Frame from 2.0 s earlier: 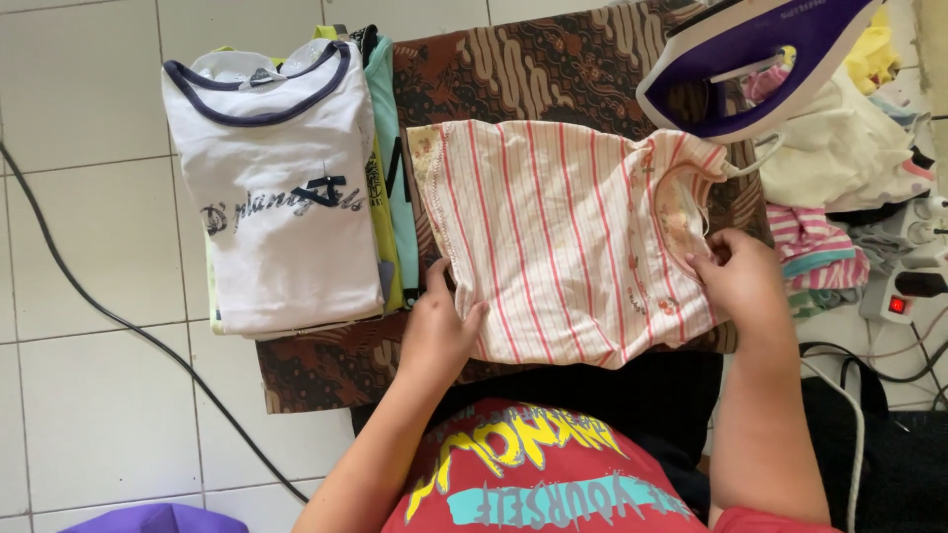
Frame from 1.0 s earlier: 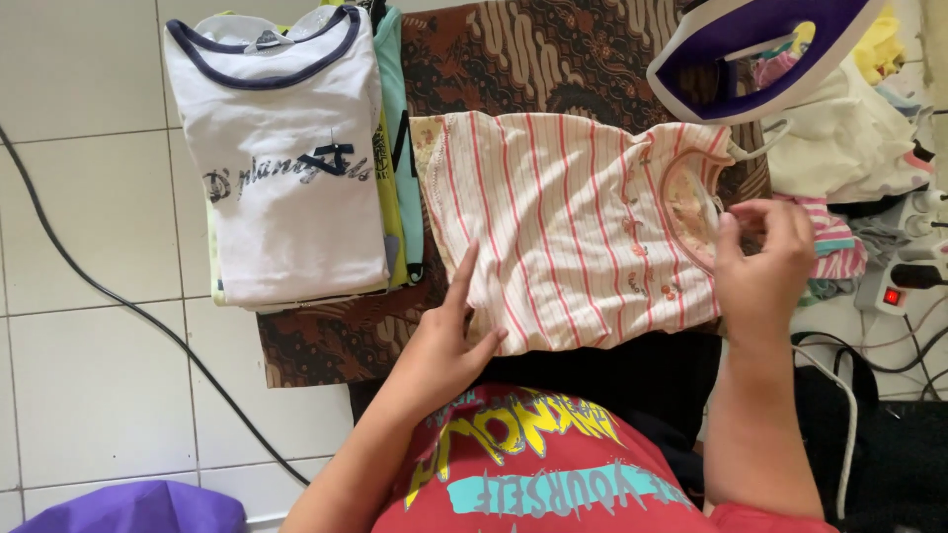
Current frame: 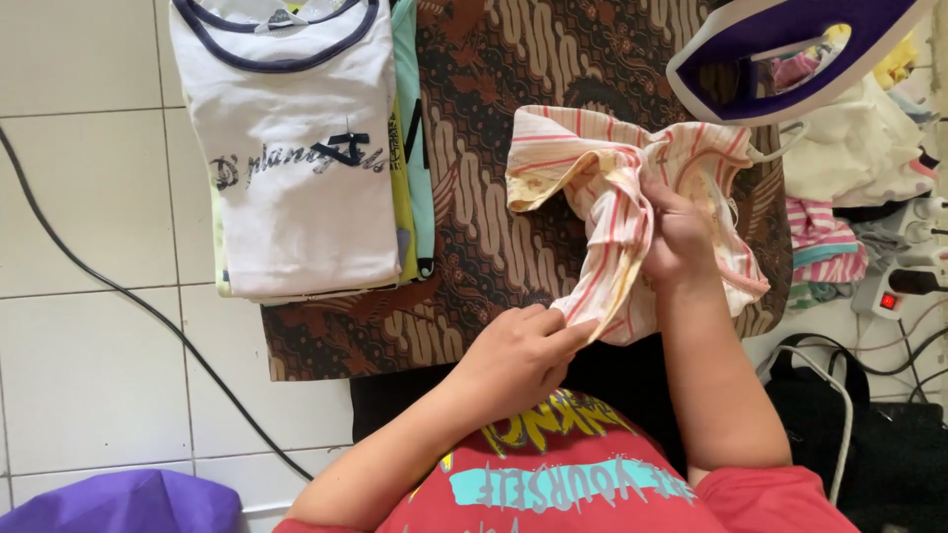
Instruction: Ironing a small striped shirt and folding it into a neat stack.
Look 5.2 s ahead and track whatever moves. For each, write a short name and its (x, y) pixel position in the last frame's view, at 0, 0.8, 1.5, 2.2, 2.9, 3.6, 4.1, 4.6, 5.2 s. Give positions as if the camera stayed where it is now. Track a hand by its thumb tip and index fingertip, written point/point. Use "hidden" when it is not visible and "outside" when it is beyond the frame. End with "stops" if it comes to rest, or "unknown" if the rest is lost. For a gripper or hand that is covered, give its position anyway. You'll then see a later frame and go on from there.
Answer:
pink striped small shirt: (622, 200) (600, 209) (610, 208) (575, 239) (570, 231) (569, 220) (573, 229) (583, 236) (585, 213)
left hand: (568, 348)/(595, 323) (441, 265)/(444, 194) (497, 254)/(481, 230) (488, 220)/(504, 178) (505, 350)/(493, 278) (463, 312)/(471, 274) (483, 296)/(482, 252) (497, 111)/(505, 71) (443, 17)/(435, 32)
right hand: (645, 180)/(633, 165) (577, 378)/(566, 264) (728, 217)/(726, 199) (712, 252)/(681, 206) (697, 290)/(672, 261) (644, 340)/(636, 284) (702, 188)/(709, 188) (733, 169)/(735, 177) (792, 184)/(805, 189)

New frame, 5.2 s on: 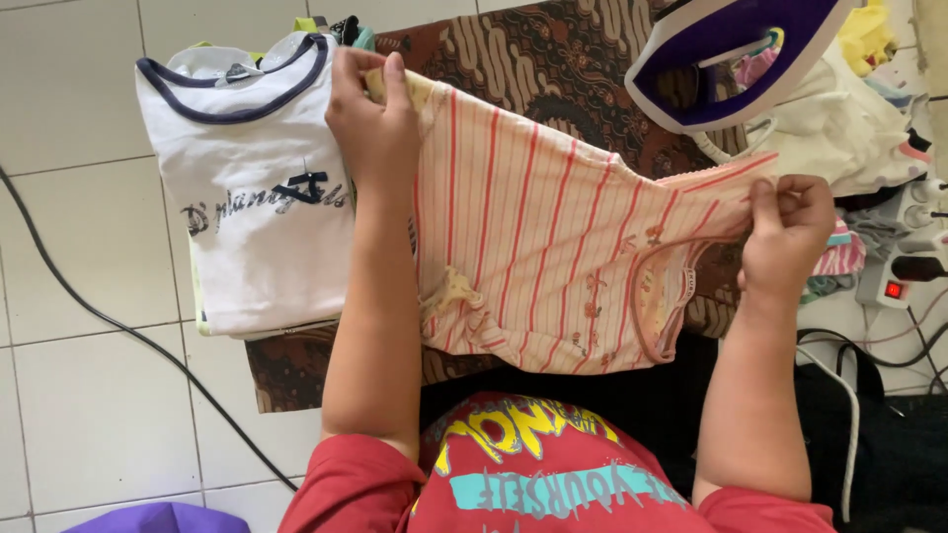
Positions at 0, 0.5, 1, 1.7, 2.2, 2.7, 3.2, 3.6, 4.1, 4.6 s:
purple and white iron: (736, 59) (736, 59) (736, 59) (736, 59) (736, 59) (736, 59) (727, 43) (659, 174) (603, 222) (579, 201)
left hand: (392, 59)/(386, 74) (440, 161)/(399, 123) (441, 217)/(416, 226) (439, 216)/(420, 214) (417, 247)/(403, 199) (413, 274)/(403, 210) (410, 266)/(418, 225) (416, 266)/(414, 225) (448, 164)/(448, 121) (425, 87)/(427, 89)
right hand: (762, 183)/(776, 187) (704, 211)/(725, 212) (632, 278)/(649, 287) (642, 288)/(654, 287) (657, 313)/(672, 295) (710, 209)/(741, 186) (743, 63)/(762, 38) (678, 159)/(690, 109) (607, 209)/(617, 181) (583, 174)/(614, 179)

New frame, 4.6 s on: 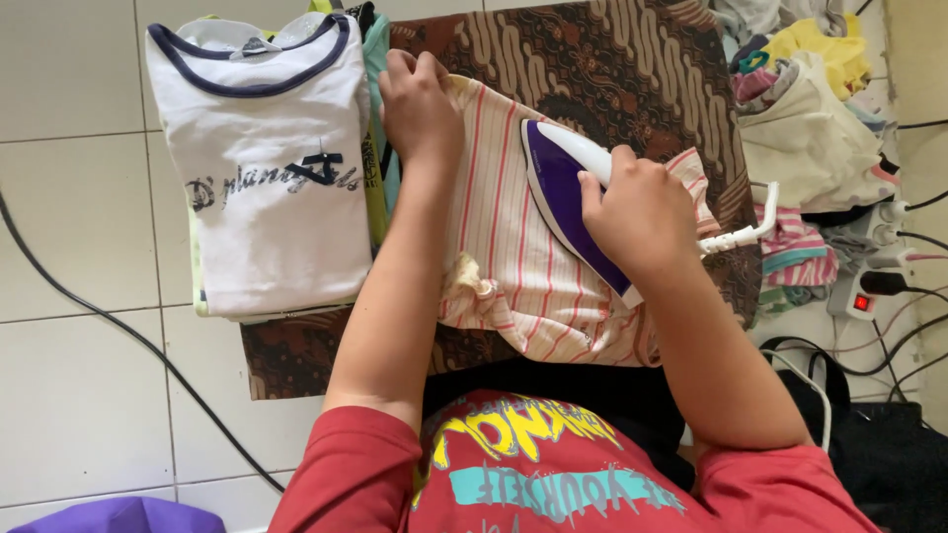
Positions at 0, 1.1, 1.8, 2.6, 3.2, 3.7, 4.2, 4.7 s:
purple and white iron: (585, 204) (547, 175) (543, 173) (563, 175) (573, 243) (552, 238) (536, 229) (529, 219)
left hand: (437, 83)/(439, 85) (461, 298)/(457, 270) (448, 301)/(447, 277) (447, 300)/(447, 277) (448, 300)/(448, 277) (459, 355)/(450, 302) (456, 335)/(449, 301) (453, 334)/(448, 302)
right hand: (593, 178)/(622, 184) (532, 153)/(567, 148) (523, 155)/(556, 139) (543, 153)/(571, 126) (562, 241)/(585, 209) (547, 248)/(559, 220) (527, 241)/(537, 212) (512, 233)/(524, 203)

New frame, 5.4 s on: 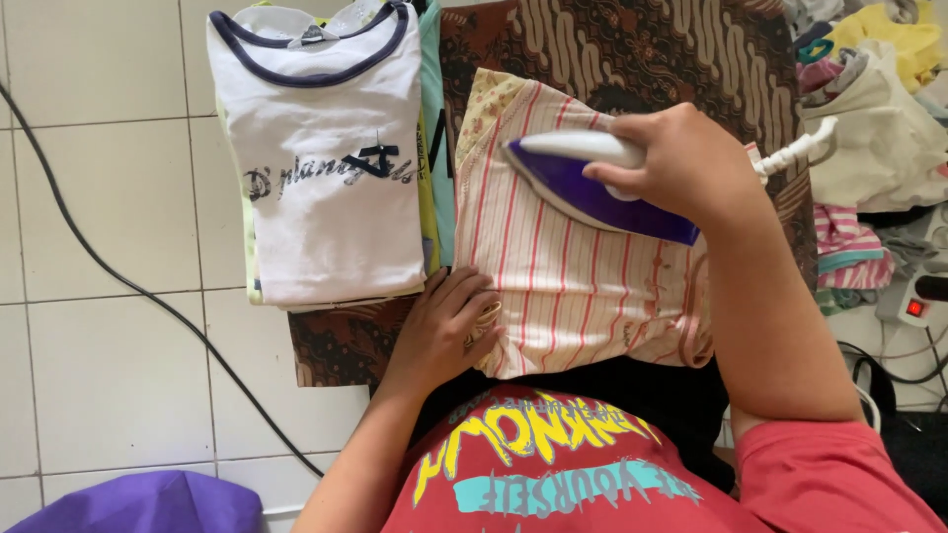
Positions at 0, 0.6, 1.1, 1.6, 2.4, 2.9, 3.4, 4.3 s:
purple and white iron: (604, 181) (594, 179) (590, 157) (615, 248) (609, 217) (601, 256) (815, 52) (839, 48)
left hand: (498, 328)/(494, 298) (498, 326)/(497, 298) (497, 326)/(495, 297) (499, 324)/(497, 296) (498, 325)/(496, 297) (496, 323)/(495, 294) (497, 326)/(494, 300) (494, 294)/(494, 283)
right hand: (599, 174)/(608, 136) (575, 163)/(590, 131) (580, 126)/(612, 109) (616, 246)/(630, 217) (601, 202)/(628, 183) (604, 265)/(604, 230) (874, 15)/(880, 27) (791, 158)/(806, 147)

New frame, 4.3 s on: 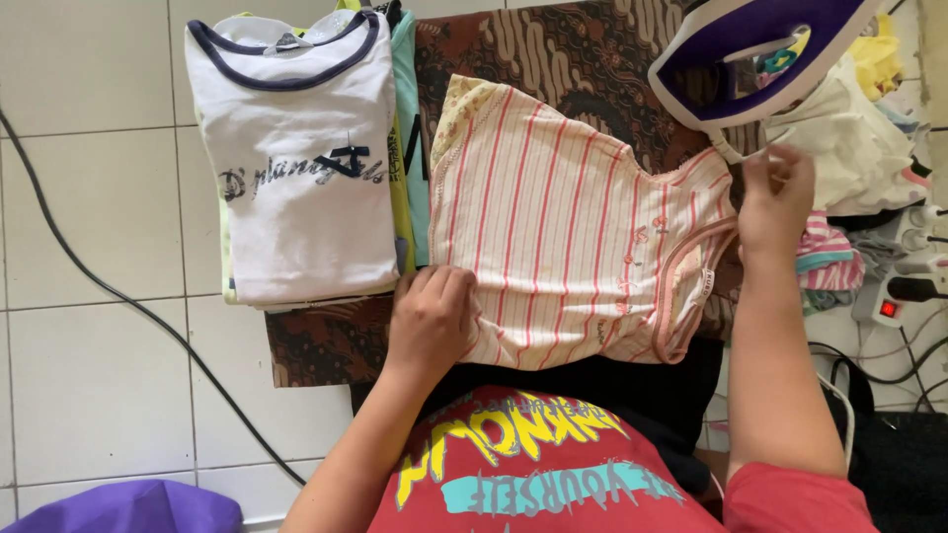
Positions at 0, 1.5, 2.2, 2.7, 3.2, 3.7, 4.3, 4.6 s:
pink striped small shirt: (575, 230) (601, 172) (557, 152) (554, 149) (555, 168) stops
left hand: (471, 291)/(470, 280) (408, 89)/(400, 62) (499, 292)/(499, 262) (475, 288)/(490, 265) (503, 318)/(501, 292) (500, 329)/(503, 319) stops
right hand: (754, 160)/(768, 149) (807, 97)/(811, 89) (703, 235)/(728, 230) (745, 217)/(756, 213) (727, 200)/(734, 200) (676, 192)/(677, 187) (684, 199)/(689, 195) (682, 213)/(689, 216)

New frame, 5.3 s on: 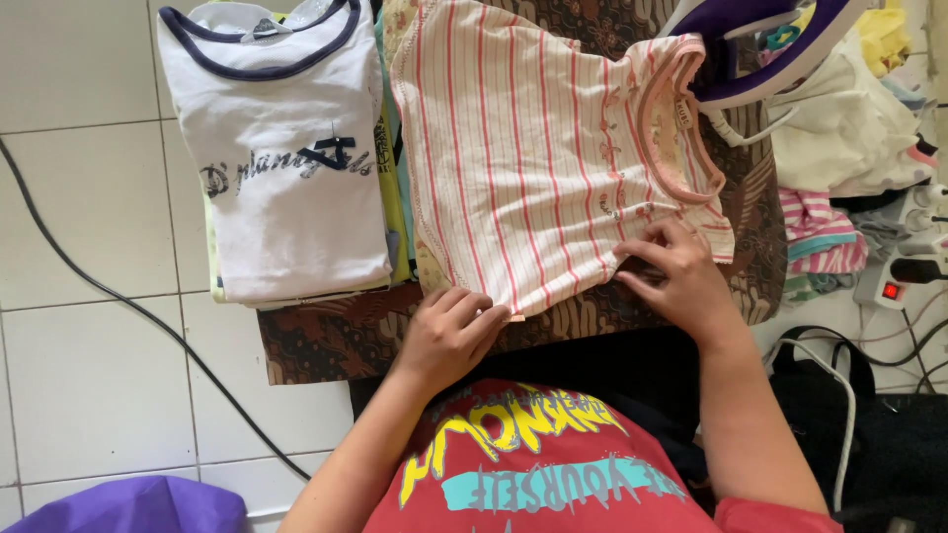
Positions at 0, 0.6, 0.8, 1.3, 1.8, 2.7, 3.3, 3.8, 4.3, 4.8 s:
purple and white iron: (767, 37) (767, 37) (767, 37) (767, 37) (767, 37) (695, 141) (593, 236) (621, 239) (626, 220) (599, 231)
left hand: (504, 318)/(504, 309) (501, 326)/(498, 318) (508, 346)/(496, 327) (465, 300)/(436, 267) (437, 311)/(433, 289) (467, 266)/(468, 244) (474, 219)/(470, 187) (542, 90)/(535, 36) (538, 34)/(537, 39) (535, 14)/(529, 24)
right hand: (618, 275)/(620, 250) (602, 298)/(601, 280) (612, 290)/(624, 267) (728, 236)/(742, 242) (797, 163)/(811, 147) (745, 170)/(751, 110) (616, 239)/(630, 219) (626, 233)/(652, 221) (633, 215)/(655, 203) (600, 247)/(603, 219)

